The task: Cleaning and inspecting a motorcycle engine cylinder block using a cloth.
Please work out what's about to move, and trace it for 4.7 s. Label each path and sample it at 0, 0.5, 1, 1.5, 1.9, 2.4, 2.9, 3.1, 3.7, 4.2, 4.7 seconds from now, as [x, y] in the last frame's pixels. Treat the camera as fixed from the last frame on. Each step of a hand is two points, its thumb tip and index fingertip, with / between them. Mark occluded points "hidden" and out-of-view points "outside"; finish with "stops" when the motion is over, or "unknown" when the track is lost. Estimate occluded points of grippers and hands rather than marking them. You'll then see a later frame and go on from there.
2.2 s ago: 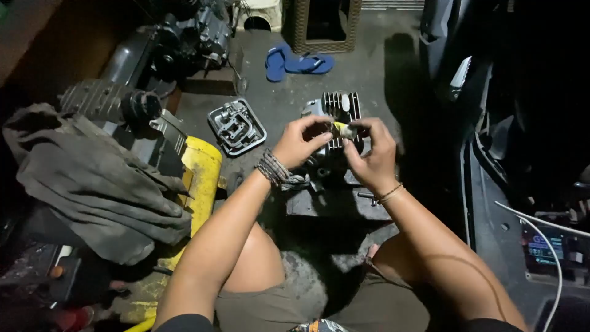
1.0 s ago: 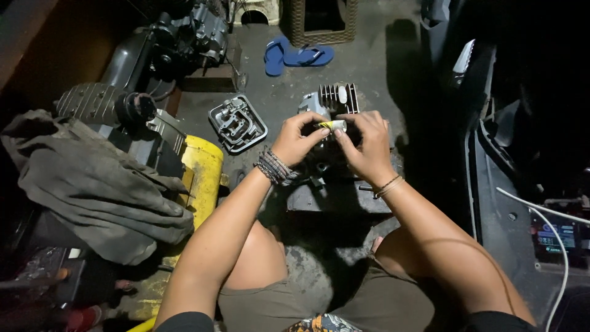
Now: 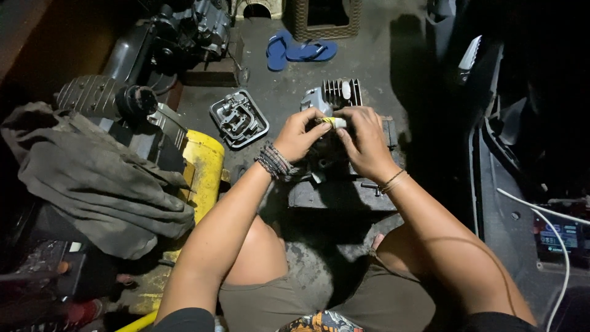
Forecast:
small yellow tube: [328, 121] [328, 122] [329, 122] [316, 113] [311, 111] [316, 114] [317, 112] [317, 113] [319, 112] stops
white tube cap: [340, 123] [340, 124] [341, 126] [356, 117] [350, 130] [340, 143] [340, 144] [340, 145] [342, 143] stops
left hand: [327, 125]/[327, 123] [327, 127]/[326, 127] [327, 128]/[327, 125] [320, 118]/[321, 115] [313, 119]/[317, 110] [315, 121]/[321, 113] [314, 121]/[320, 114] [315, 121]/[320, 115] [320, 115]/[325, 116] [324, 115]/[324, 120] [322, 115]/[321, 120]
right hand: [339, 131]/[337, 114] [338, 130]/[339, 121] [339, 135]/[338, 119] [351, 126]/[352, 109] [347, 137]/[347, 115] [338, 153]/[334, 115] [338, 154]/[333, 116] [337, 155]/[333, 117] [340, 149]/[337, 109] stops

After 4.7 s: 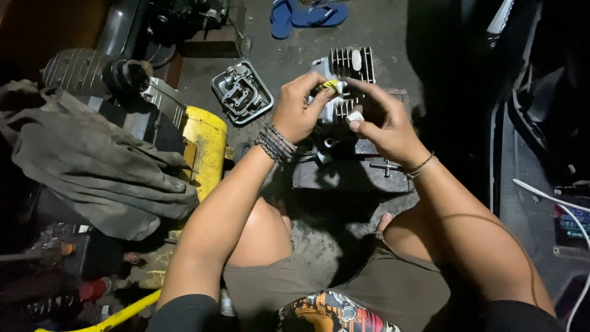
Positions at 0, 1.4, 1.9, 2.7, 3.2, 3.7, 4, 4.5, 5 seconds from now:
white tube cap: [355, 117] hidden hidden hidden hidden hidden hidden hidden [367, 66]
right hand: [352, 126]/[349, 81] [374, 74]/[370, 54] [377, 72]/[369, 48] [370, 81]/[364, 64] [370, 87]/[364, 72] [376, 85]/[367, 64] [373, 84]/[366, 61] [367, 85]/[362, 60] [366, 78]/[362, 44]

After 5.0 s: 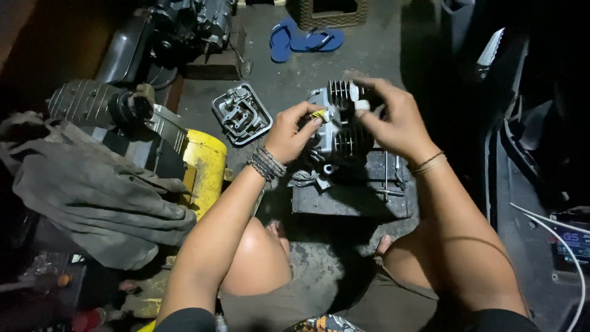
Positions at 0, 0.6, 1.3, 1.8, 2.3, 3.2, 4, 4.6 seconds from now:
small yellow tube: [319, 113] [326, 117] [330, 120] [333, 123] [332, 122] [324, 119] [341, 161] [352, 189]
white tube cap: [361, 106] [339, 117] [342, 120] [342, 126] [344, 124] [338, 119] [348, 157] [354, 178]
left hand: [317, 119]/[320, 119] [324, 121]/[327, 122] [327, 127]/[329, 123] [329, 129]/[331, 128] [328, 128]/[330, 126] [324, 125]/[323, 123] [355, 183]/[351, 186] [324, 198]/[314, 185]
right hand: [361, 117]/[355, 85] [342, 128]/[335, 93] [342, 129]/[338, 86] [349, 113]/[340, 93] [350, 116]/[347, 87] [370, 108]/[368, 85] [379, 118]/[379, 99] [385, 116]/[385, 96]

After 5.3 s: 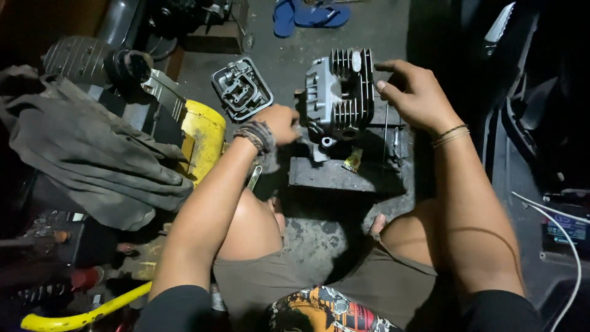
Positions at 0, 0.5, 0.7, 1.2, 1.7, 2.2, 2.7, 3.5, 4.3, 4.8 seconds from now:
small grey rag: [302, 136] [336, 98] [331, 101] [352, 98] [366, 84] [336, 95] [322, 101] [328, 95] [324, 89] [325, 90]
left hand: [292, 134]/[294, 124] [314, 98]/[313, 98] [306, 86]/[310, 90] [343, 123]/[334, 76] [329, 108]/[328, 96] [316, 112]/[317, 98] [316, 118]/[320, 105] [317, 116]/[321, 103] [318, 114]/[324, 93] [318, 117]/[323, 94]
right hand: [384, 87]/[378, 68] [346, 127]/[347, 103] [354, 117]/[353, 111] [373, 83]/[357, 84] [378, 99]/[381, 99] [364, 88]/[369, 57] [347, 91]/[366, 62] [344, 87]/[358, 59] [362, 84]/[366, 66] [346, 86]/[361, 60]

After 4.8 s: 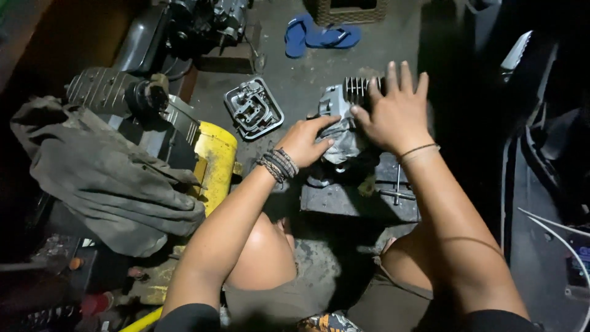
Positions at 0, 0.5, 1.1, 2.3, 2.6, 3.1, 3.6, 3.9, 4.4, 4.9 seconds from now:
left hand: [329, 143]/[335, 119] [326, 147]/[336, 124] [323, 145]/[337, 119] [323, 149]/[341, 119] [321, 154]/[339, 123] [327, 153]/[338, 119] stops
right hand: [358, 111]/[372, 85] [361, 114]/[374, 101] [358, 106]/[369, 82] [362, 110]/[375, 85] [359, 108]/[372, 84] [361, 113]/[373, 84] [355, 129]/[369, 97] [355, 114]/[372, 89] [360, 109]/[371, 90] [359, 104]/[377, 78]

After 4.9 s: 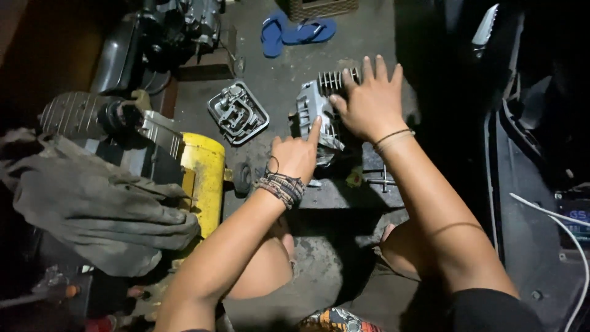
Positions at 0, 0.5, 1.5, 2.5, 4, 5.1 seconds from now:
small grey rag: [329, 143] [328, 141] [331, 145] [329, 82] stops
left hand: [307, 147]/[316, 114] [309, 150]/[315, 118] [306, 153]/[319, 118] [318, 80]/[314, 79] stops
right hand: [333, 98]/[350, 70] [335, 108]/[352, 85] [338, 107]/[347, 81] [332, 114]/[349, 84] [334, 113]/[345, 84] [334, 110]/[347, 79]

